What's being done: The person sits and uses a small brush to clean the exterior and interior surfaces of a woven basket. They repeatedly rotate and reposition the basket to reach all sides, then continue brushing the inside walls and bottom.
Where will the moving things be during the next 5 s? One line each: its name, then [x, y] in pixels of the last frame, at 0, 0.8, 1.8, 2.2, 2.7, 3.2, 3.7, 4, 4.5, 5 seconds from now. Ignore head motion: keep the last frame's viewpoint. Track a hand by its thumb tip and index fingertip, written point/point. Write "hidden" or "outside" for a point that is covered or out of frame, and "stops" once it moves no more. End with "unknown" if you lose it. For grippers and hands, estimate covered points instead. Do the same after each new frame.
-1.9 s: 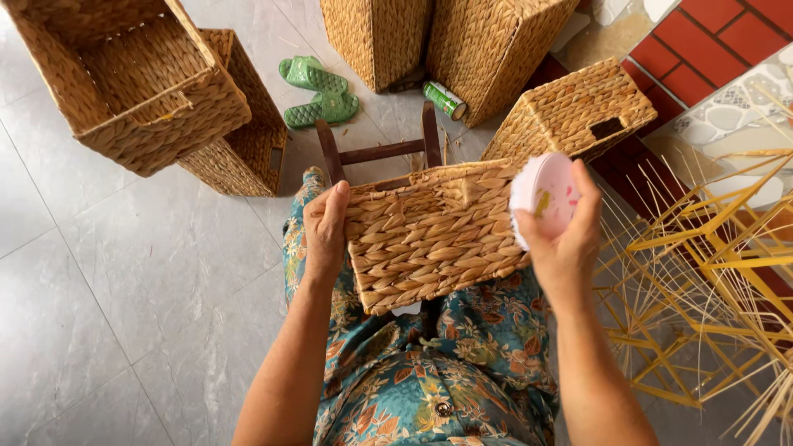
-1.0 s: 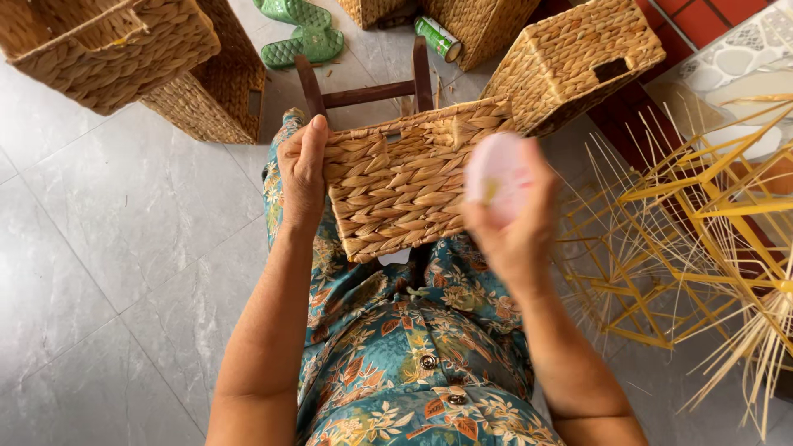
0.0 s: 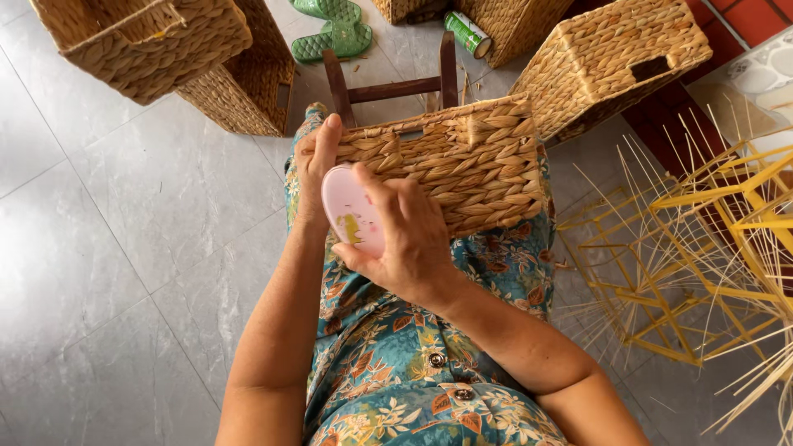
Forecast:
woven rectangular basket: [444, 171] [443, 169] [439, 176] [441, 173] [442, 176] [452, 170] [455, 174] [445, 176] [440, 185] [421, 193]
pink oval scrub brush: [353, 211] [344, 193] [490, 181] [407, 226] [570, 171] [412, 195] [394, 196] [463, 167] [548, 177] [529, 195]
left hand: [332, 118]/[340, 150] [331, 117]/[336, 154] [335, 120]/[344, 153] [331, 117]/[337, 152] [336, 119]/[341, 153] [341, 116]/[352, 148] [342, 120]/[359, 150] [347, 121]/[365, 147] [463, 130]/[465, 110] [485, 126]/[470, 135]
right hand: [350, 243]/[378, 169] [339, 229]/[366, 147] [460, 202]/[515, 148] [393, 248]/[434, 184] [526, 188]/[597, 142] [400, 221]/[434, 154] [382, 225]/[421, 154] [435, 190]/[489, 132] [549, 187]/[586, 144] [536, 189]/[550, 165]

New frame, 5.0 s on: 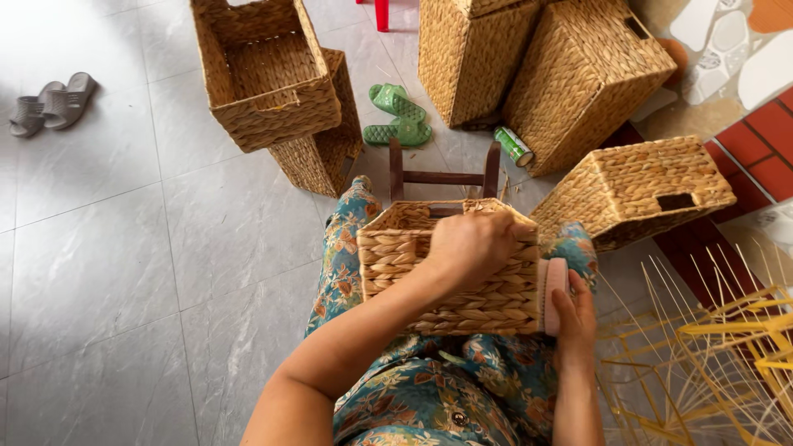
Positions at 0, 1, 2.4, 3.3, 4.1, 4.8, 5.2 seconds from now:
woven rectangular basket: [450, 270] [478, 255] [467, 255] [466, 257] [462, 256] [480, 255] [483, 250]
pink oval scrub brush: [553, 295] [626, 282] [440, 223] [498, 246] [474, 250] [393, 253] [599, 232]
left hand: [517, 222]/[503, 227] [375, 185]/[386, 206] [359, 189]/[359, 211] [356, 195]/[358, 215] [357, 195]/[361, 212] [372, 193]/[377, 210] [383, 191]/[391, 207]
right hand: [561, 290]/[577, 271] [638, 282]/[650, 257] [426, 243]/[460, 195] [482, 263]/[514, 222] [457, 264]/[491, 221] [390, 272]/[419, 217] [567, 233]/[624, 199]

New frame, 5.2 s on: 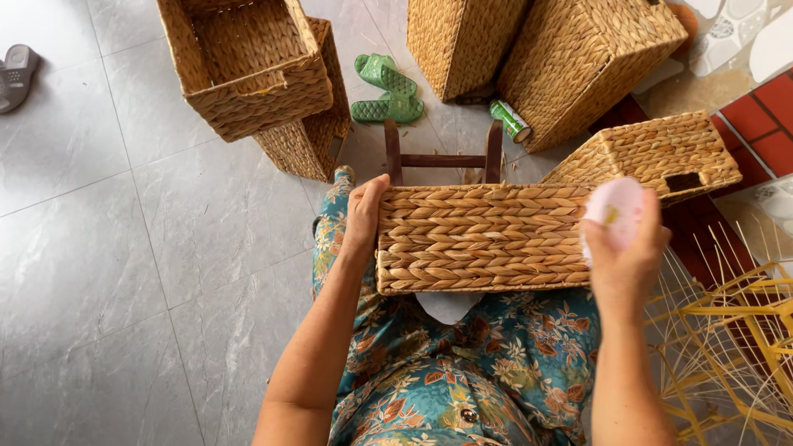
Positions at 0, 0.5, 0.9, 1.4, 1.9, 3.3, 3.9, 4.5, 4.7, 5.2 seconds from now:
pink oval scrub brush: [612, 218] [481, 212] [524, 217] [541, 225] [413, 260] [614, 220] [467, 214] [404, 255] [435, 250] [497, 243]
left hand: [382, 178]/[391, 195] [377, 180]/[387, 197] [384, 180]/[395, 195] [382, 180]/[392, 197] [382, 178]/[391, 196] [382, 183]/[391, 199] [373, 184]/[377, 204] [375, 180]/[380, 201] [374, 181]/[381, 202] [381, 181]/[390, 197]
right hand: [578, 220]/[639, 184] [462, 227]/[497, 179] [498, 228]/[547, 187] [520, 241]/[560, 197] [406, 277]/[439, 222] [583, 222]/[637, 187] [453, 230]/[485, 182] [398, 276]/[427, 217] [423, 269]/[452, 216] [476, 256]/[518, 213]

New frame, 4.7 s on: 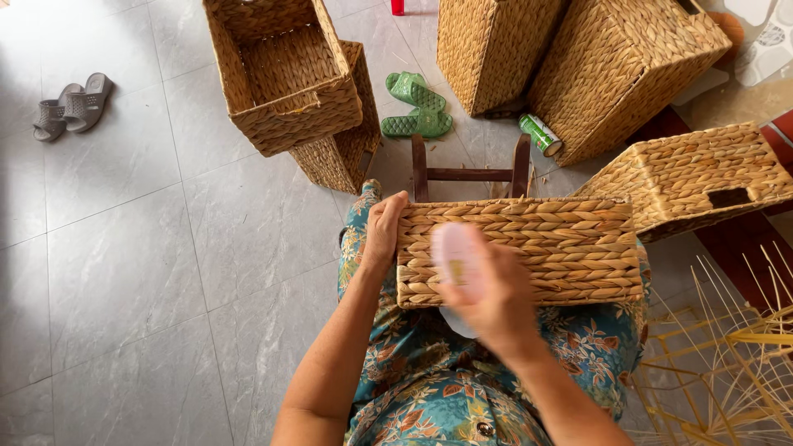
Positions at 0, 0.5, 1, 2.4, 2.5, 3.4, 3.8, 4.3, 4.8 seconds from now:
woven rectangular basket: [518, 253] [523, 251] [516, 253] [518, 251] [517, 252] [511, 253] [513, 247] [504, 261] [549, 248]
pink oval scrub brush: [457, 263] [521, 257] [625, 251] [482, 236] [563, 230] [590, 261] [648, 291] [652, 311] [694, 312]
left hand: [400, 194]/[406, 215] [407, 194]/[415, 210] [403, 195]/[409, 214] [401, 195]/[407, 216] [402, 196]/[409, 214] [400, 194]/[408, 213] [483, 187]/[471, 197] [631, 211]/[597, 211] [490, 186]/[498, 199]
right hand: [446, 281]/[475, 229] [500, 270]/[543, 228] [591, 260]/[647, 221] [467, 257]/[501, 210] [541, 243]/[586, 202] [568, 277]/[619, 240] [663, 293]/[675, 267] [674, 315]/[679, 283] [720, 329]/[714, 282]

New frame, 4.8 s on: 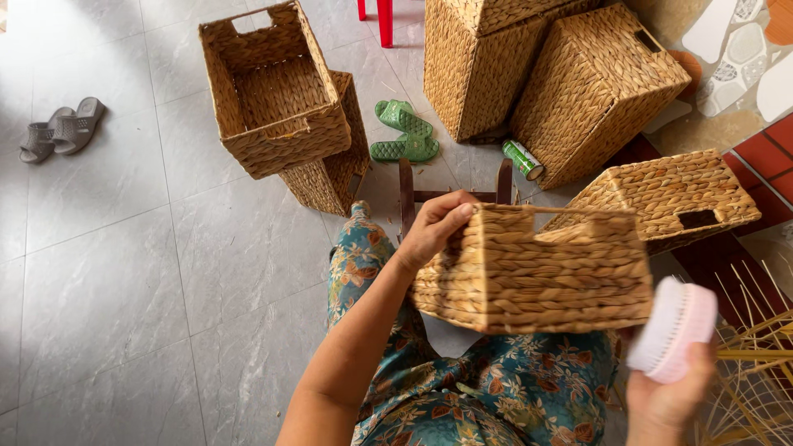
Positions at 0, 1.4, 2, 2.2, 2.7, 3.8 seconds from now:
woven rectangular basket: [530, 268] [499, 277] [503, 277] [497, 275] [505, 281] [496, 278]
pink oval scrub brush: [672, 330] [392, 316] [509, 282] [398, 294] [567, 282] [589, 314]
left hand: [473, 208]/[481, 220] [416, 213]/[410, 238] [419, 212]/[416, 237] [412, 214]/[404, 239] [427, 217]/[423, 242] [520, 230]/[505, 226]
right hand: [696, 345]/[689, 300] [389, 350]/[420, 281] [486, 299]/[534, 252] [394, 321]/[426, 256] [536, 297]/[587, 253] [598, 307]/[608, 293]

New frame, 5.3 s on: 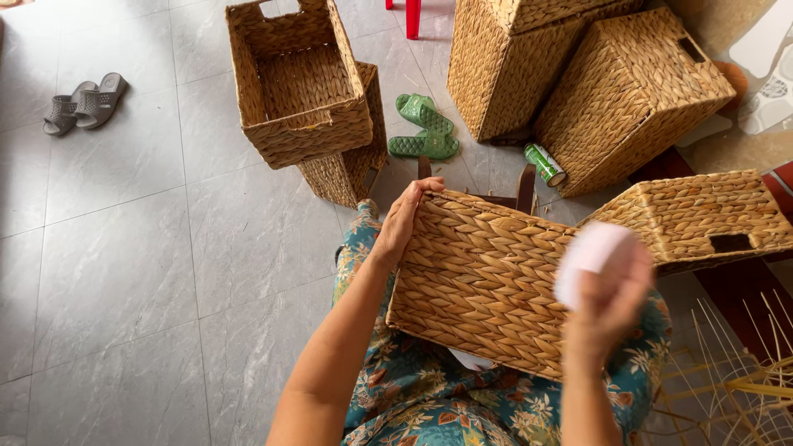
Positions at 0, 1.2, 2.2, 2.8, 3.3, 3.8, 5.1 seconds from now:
pink oval scrub brush: [592, 264] [504, 238] [624, 296] [476, 290] [474, 307] [593, 333] [469, 251]
right hand: [580, 274]/[639, 250] [481, 250]/[527, 219] [585, 295]/[651, 276] [456, 305]/[499, 269] [455, 318]/[498, 286] [558, 340]/[618, 318] [452, 267]/[493, 230]

